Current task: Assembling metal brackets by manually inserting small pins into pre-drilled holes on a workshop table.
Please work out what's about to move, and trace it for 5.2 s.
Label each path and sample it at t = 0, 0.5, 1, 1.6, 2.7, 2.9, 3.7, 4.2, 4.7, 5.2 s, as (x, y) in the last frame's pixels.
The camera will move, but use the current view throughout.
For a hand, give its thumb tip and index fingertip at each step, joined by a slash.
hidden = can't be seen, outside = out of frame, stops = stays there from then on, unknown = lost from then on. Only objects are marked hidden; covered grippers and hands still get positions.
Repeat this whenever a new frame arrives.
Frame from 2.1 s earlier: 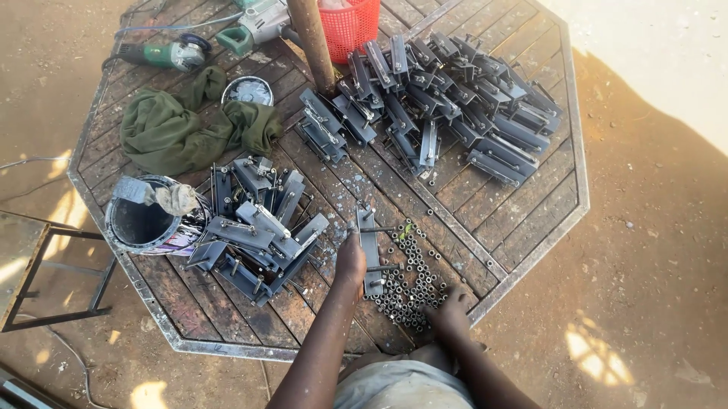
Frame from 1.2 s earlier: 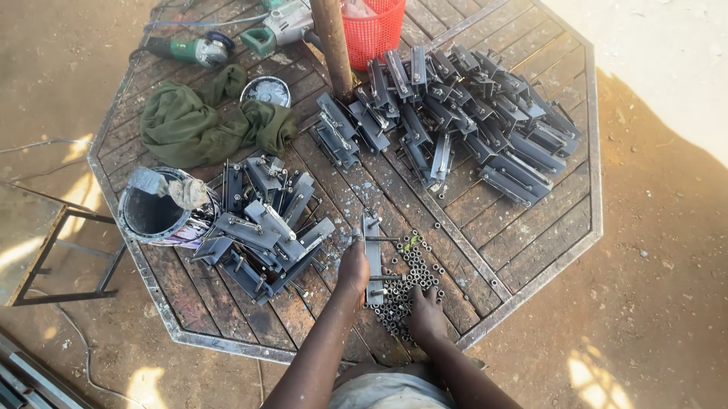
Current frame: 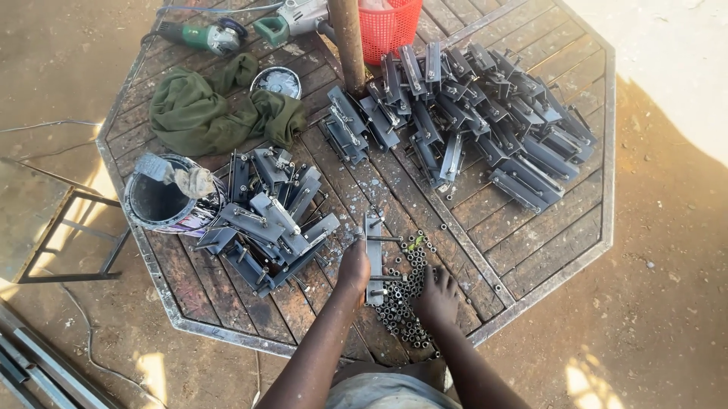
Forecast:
grey metal angle bracket with bolts: (373, 259) (375, 257) (370, 258) (366, 260) (381, 260) (383, 261) (384, 251) (389, 248) (382, 246) (386, 242)
small steel hex nut: hidden hidden hidden hidden (416, 273) (422, 276) (416, 272) (421, 275) (432, 274) (416, 276)
left hand: (361, 235)/(364, 242) (361, 237)/(375, 253) (355, 237)/(370, 253) (350, 238)/(367, 254) (361, 242)/(373, 251) (366, 244)/(387, 257) (374, 224)/(387, 243) (389, 221)/(387, 239) (361, 216)/(383, 232) (366, 229)/(377, 232)
right hand: (411, 302)/(429, 269) (409, 298)/(420, 264) (406, 306)/(401, 281) (399, 313)/(397, 298) (434, 284)/(421, 277) (437, 277)/(424, 277) (418, 286)/(415, 272) (417, 283)/(420, 266) (430, 283)/(432, 269) (409, 283)/(413, 266)

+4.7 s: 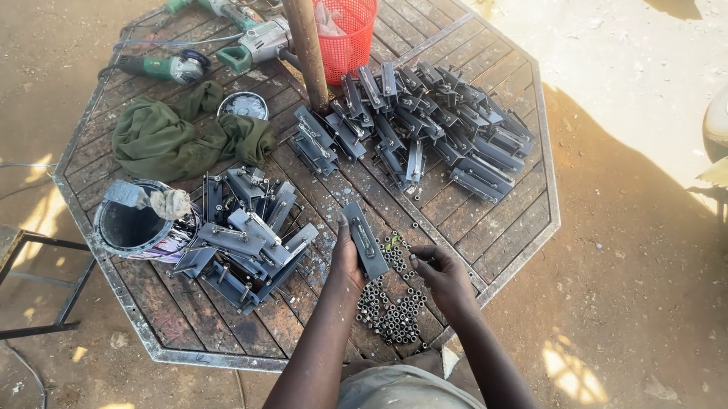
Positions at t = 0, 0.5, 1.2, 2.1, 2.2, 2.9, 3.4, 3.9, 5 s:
small steel hex nut: (413, 258) (399, 262) hidden hidden hidden hidden (400, 264) (398, 271) hidden
left hand: (343, 214)/(364, 227) (347, 231)/(357, 234) (355, 220)/(368, 224) (357, 223)/(371, 226) (357, 223)/(370, 226) (342, 211)/(364, 220) (344, 224)/(360, 227) (350, 226)/(363, 231) (362, 224)/(375, 227)
right hand: (412, 266)/(413, 254) (394, 268)/(395, 254) (407, 256)/(402, 276) (401, 262)/(403, 280) (405, 259)/(401, 279) (418, 272)/(415, 256) (402, 269)/(398, 254) (397, 274)/(397, 266) (402, 272)/(401, 264)

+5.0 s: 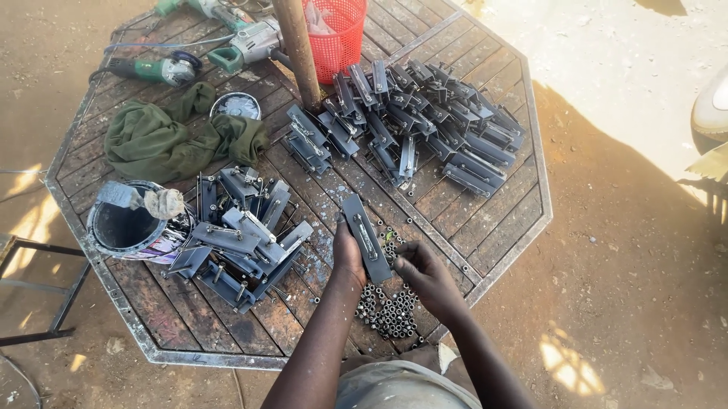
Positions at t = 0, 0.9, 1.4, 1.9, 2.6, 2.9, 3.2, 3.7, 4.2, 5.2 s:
grey metal angle bracket with bolts: (367, 239) (363, 238) (366, 234) (375, 243) (384, 247) (386, 248) (390, 250) (388, 249) stops
small steel hex nut: hidden hidden hidden (408, 250) (413, 265) (415, 270) (418, 273) (417, 272) (415, 273) (411, 270)
left hand: (355, 217)/(368, 220) (350, 218)/(363, 226) (362, 207)/(374, 219) (353, 221)/(367, 231) (368, 215)/(382, 228) (373, 214)/(386, 229) (377, 217)/(389, 235) (376, 213)/(391, 234) (371, 216)/(386, 234) (371, 210)/(395, 227)
right hand: (395, 263)/(395, 256) (403, 249)/(403, 271) (378, 273)/(383, 256) (438, 249)/(430, 241) (411, 229)/(413, 219) (414, 232)/(413, 221) (421, 222)/(414, 237) (416, 236)/(419, 227) (412, 238)/(417, 228) (411, 231)/(410, 225)

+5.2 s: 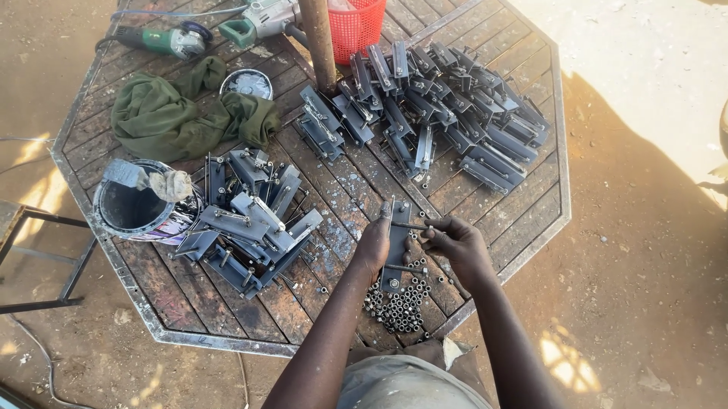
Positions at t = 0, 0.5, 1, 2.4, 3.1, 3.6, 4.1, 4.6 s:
small steel hex nut: (430, 228) (423, 224) (415, 225) (421, 222) (425, 226) (426, 227) (433, 220) (423, 222)
left hand: (385, 206)/(409, 224) (379, 209)/(390, 227) (371, 215)/(381, 226) (398, 223)/(402, 238) (404, 225)/(409, 237) (399, 229)/(402, 237) (405, 222)/(413, 239) (404, 227)/(411, 239)
right hand: (427, 231)/(426, 224) (420, 229)/(423, 223) (440, 279)/(446, 270) (422, 228)/(420, 214) (427, 231)/(422, 216) (427, 226)/(429, 228) (436, 219)/(439, 212) (426, 230)/(429, 224)

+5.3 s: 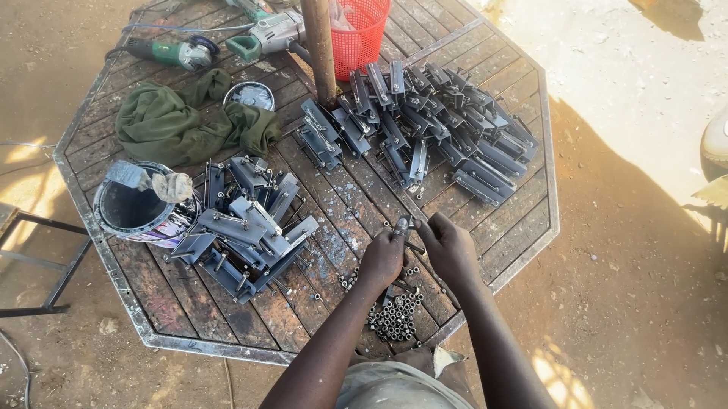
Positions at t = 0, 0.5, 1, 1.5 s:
right hand: (417, 222)/(428, 236) (421, 231)/(418, 219) (424, 218)/(430, 234) (416, 227)/(419, 229)

